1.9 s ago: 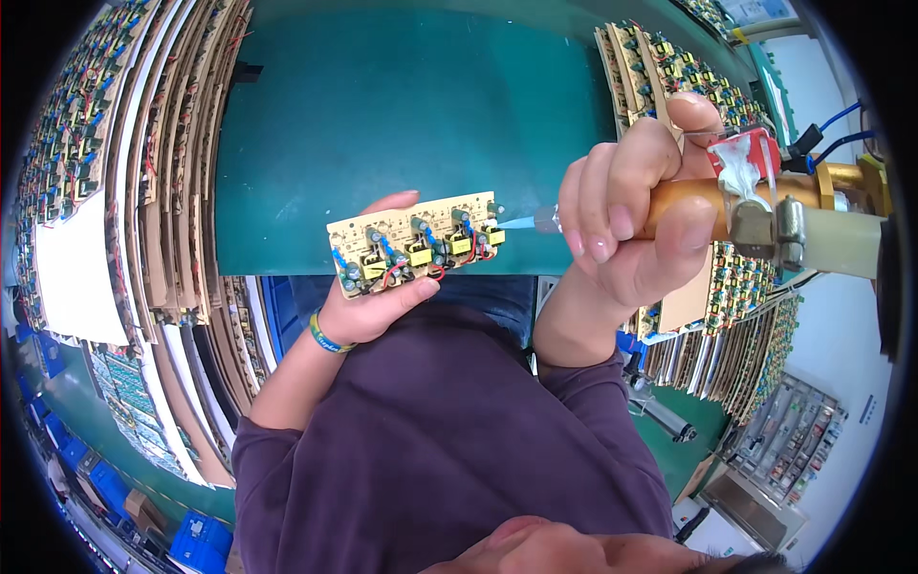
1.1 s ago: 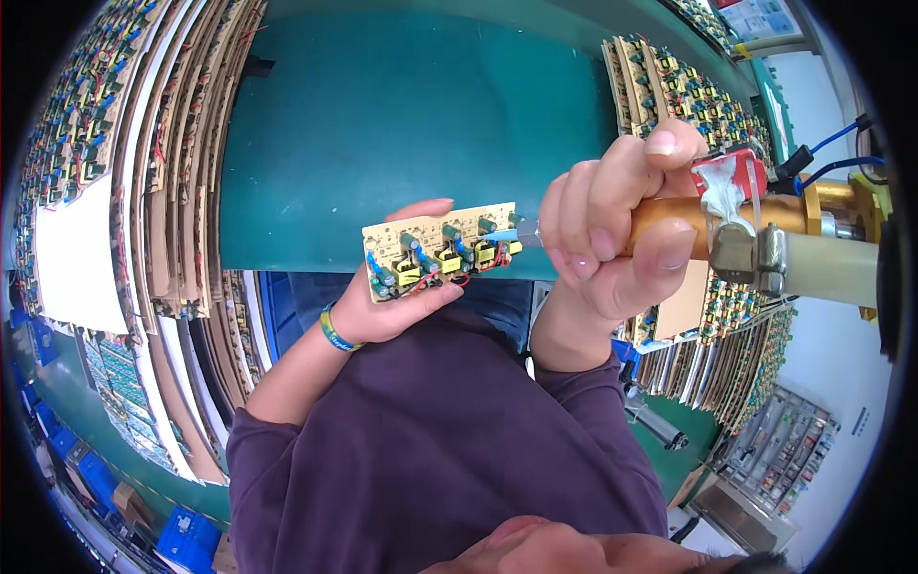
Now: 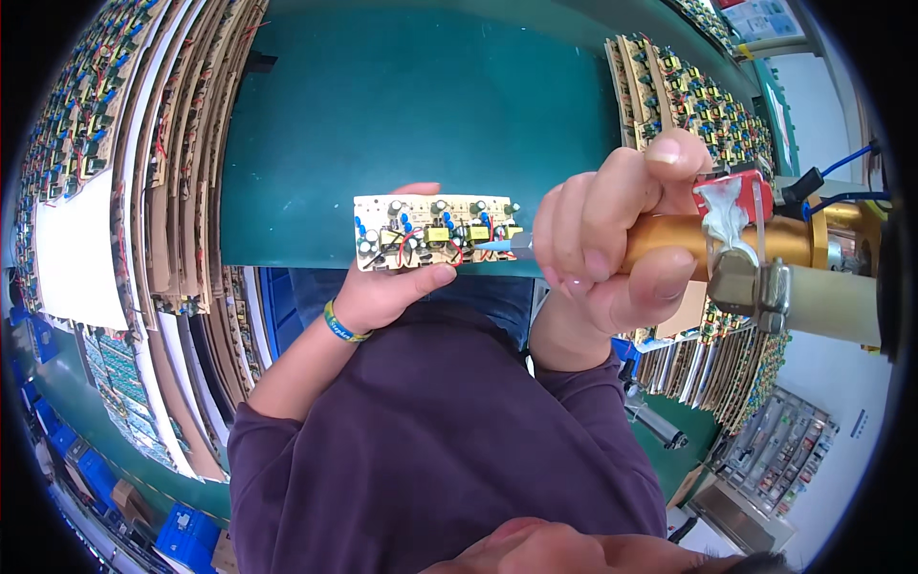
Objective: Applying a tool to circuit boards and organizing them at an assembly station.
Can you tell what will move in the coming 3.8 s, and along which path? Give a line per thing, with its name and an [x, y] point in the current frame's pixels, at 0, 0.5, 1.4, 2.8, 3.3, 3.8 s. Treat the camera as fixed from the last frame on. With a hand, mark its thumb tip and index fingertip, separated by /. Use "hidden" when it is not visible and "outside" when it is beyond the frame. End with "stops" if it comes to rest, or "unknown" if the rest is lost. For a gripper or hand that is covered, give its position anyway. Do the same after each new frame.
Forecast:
circuit board with yellow transformers: [435, 232] [437, 232] [445, 236] [454, 234] [458, 248] [460, 251]
left hand: [455, 271]/[434, 186] [457, 272]/[437, 187] [460, 279]/[449, 192] [477, 276]/[462, 195] [473, 287]/[465, 207] [474, 292]/[470, 211]
right hand: [702, 288]/[658, 117] [702, 288]/[660, 137] [707, 280]/[640, 111] [714, 314]/[654, 122] [724, 283]/[667, 95] [714, 301]/[667, 132]

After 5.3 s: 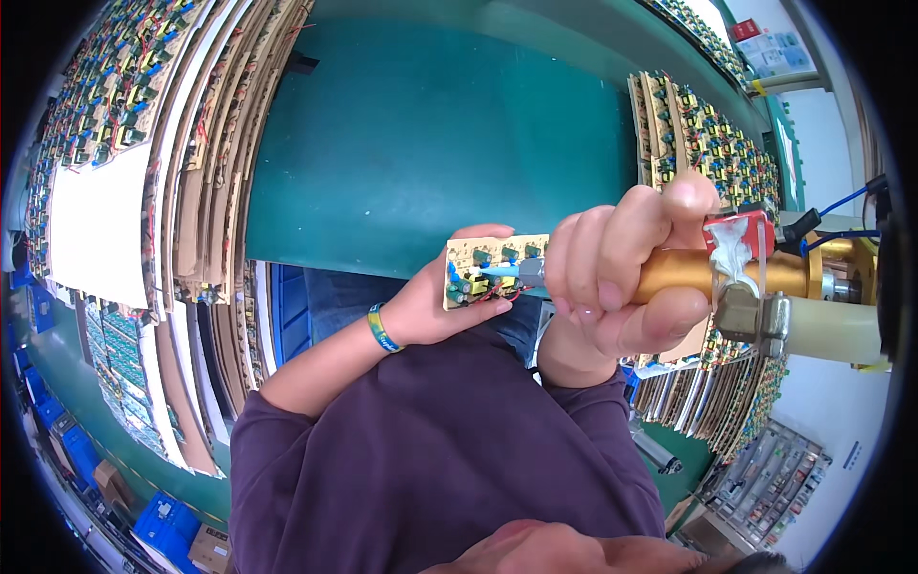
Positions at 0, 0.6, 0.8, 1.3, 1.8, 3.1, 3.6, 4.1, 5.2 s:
glue dispenser with gold body and blue tip: [681, 273] [690, 273] [679, 273] [685, 273] [673, 278] [671, 289] [727, 228] [700, 178] [684, 170]
circuit board with yellow transformers: [498, 270] [488, 257] [485, 258] [489, 256] [492, 257] [498, 266] [421, 279] [65, 261] [54, 199]
left hand: [505, 302]/[509, 236] [500, 299]/[497, 221] [502, 301]/[499, 222] [505, 298]/[500, 220] [514, 299]/[510, 226] [522, 308]/[517, 230] [421, 335]/[441, 290] [45, 262]/[58, 235] [64, 195]/[46, 185]
right hand: [711, 334]/[682, 163] [728, 332]/[704, 152] [712, 331]/[686, 153] [731, 347]/[709, 140] [712, 347]/[681, 163] [710, 364]/[694, 173] [769, 244]/[747, 117] [733, 183]/[714, 90] [710, 166]/[696, 89]

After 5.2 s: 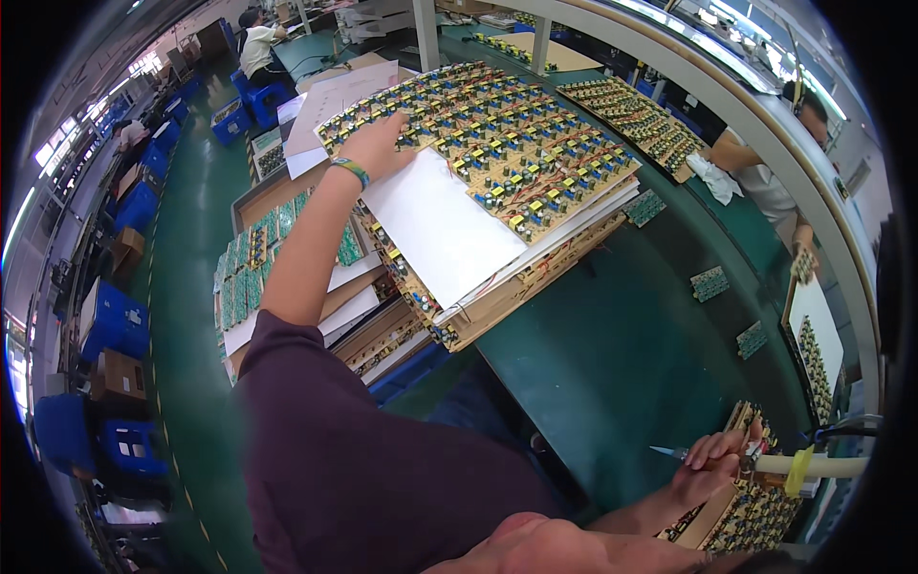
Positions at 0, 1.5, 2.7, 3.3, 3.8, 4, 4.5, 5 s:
glue dispenser with gold body and blue tip: [724, 461] [728, 468] [741, 465] [743, 465] [735, 465] [734, 471] [742, 471] [722, 483]
circuit board with yellow transformers: [402, 139] [424, 136] hidden hidden hidden hidden hidden hidden
circuit board with yellow transformers: hidden hidden [743, 322] [743, 322] [742, 323] [743, 326] [689, 380] [596, 409]
left hand: [412, 151]/[404, 121] [434, 144]/[435, 140] [354, 139]/[338, 119] [411, 177]/[402, 136] [742, 347]/[742, 320] [738, 349]/[743, 324] [704, 356]/[713, 383] [590, 426]/[615, 390]
right hand: [737, 460]/[759, 421] [740, 461]/[759, 428] [734, 468]/[751, 433] [727, 456]/[749, 433] [721, 451]/[745, 439] [722, 457]/[744, 445] [739, 460]/[756, 441] [737, 487]/[756, 442]

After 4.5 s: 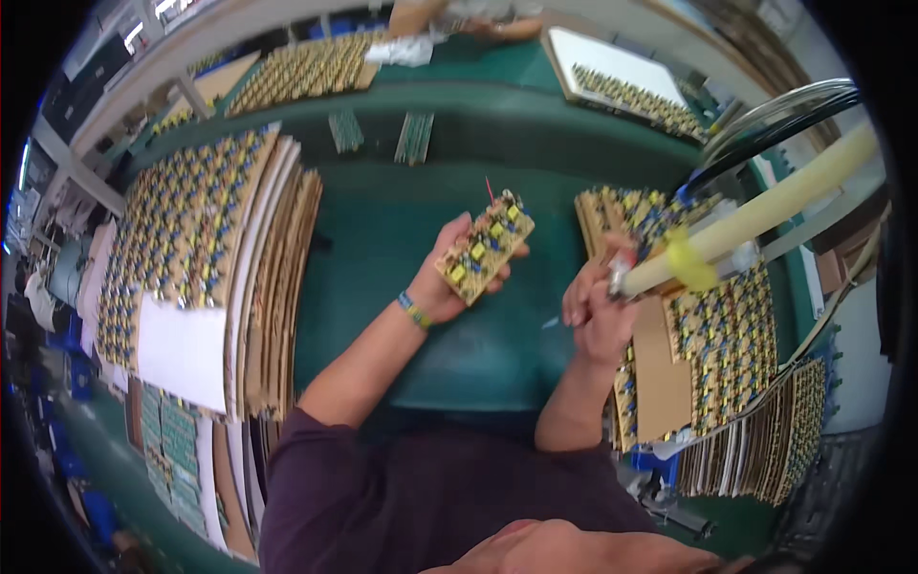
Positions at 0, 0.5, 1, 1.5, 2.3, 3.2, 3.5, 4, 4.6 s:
glue dispenser with gold body and blue tip: [620, 280] [594, 323] [530, 366] [533, 374] [521, 380] [509, 378] [512, 377] [567, 333] [560, 278]
circuit board with yellow transformers: [485, 247] [409, 361] [426, 371] [428, 377] [443, 381] [451, 384] [461, 384] [451, 374] [441, 346]
left hand: [473, 216]/[515, 224] [418, 381]/[422, 323] [439, 397]/[429, 332] [440, 404]/[430, 336] [462, 412]/[452, 342] [472, 413]/[463, 350] [480, 416]/[472, 353] [467, 399]/[471, 371] [445, 360]/[441, 314]
right hand: [600, 278]/[608, 237] [611, 319]/[598, 248] [554, 389]/[522, 298] [556, 402]/[526, 319] [549, 422]/[514, 331] [534, 410]/[510, 310] [530, 402]/[512, 300] [489, 345]/[501, 281] [514, 316]/[542, 236]

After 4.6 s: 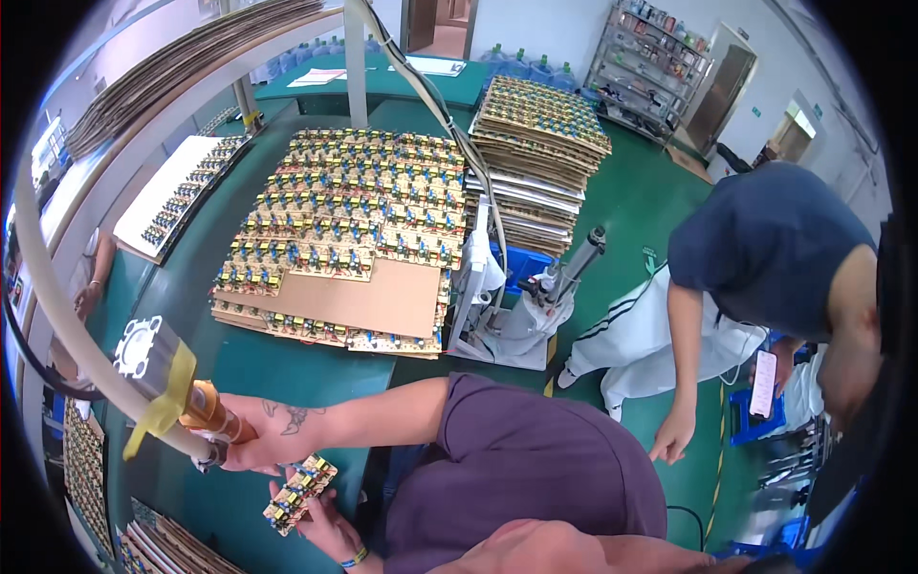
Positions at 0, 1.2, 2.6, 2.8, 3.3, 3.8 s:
glue dispenser with gold body and blue tip: [212, 416] [219, 482] [247, 485] [247, 484] [244, 477] [247, 475]
circuit board with yellow transformers: [300, 494] [322, 468] [335, 479] [336, 479] [332, 481] [328, 491]
left hand: [310, 496]/[275, 483] [347, 463]/[305, 447] [360, 472]/[308, 458] [360, 472]/[309, 458] [358, 479]/[307, 463] [354, 485]/[299, 475]
right hand: [229, 466]/[182, 418] [222, 484]/[186, 463] [253, 488]/[217, 467] [253, 487]/[217, 469] [247, 479]/[202, 455] [251, 477]/[216, 458]

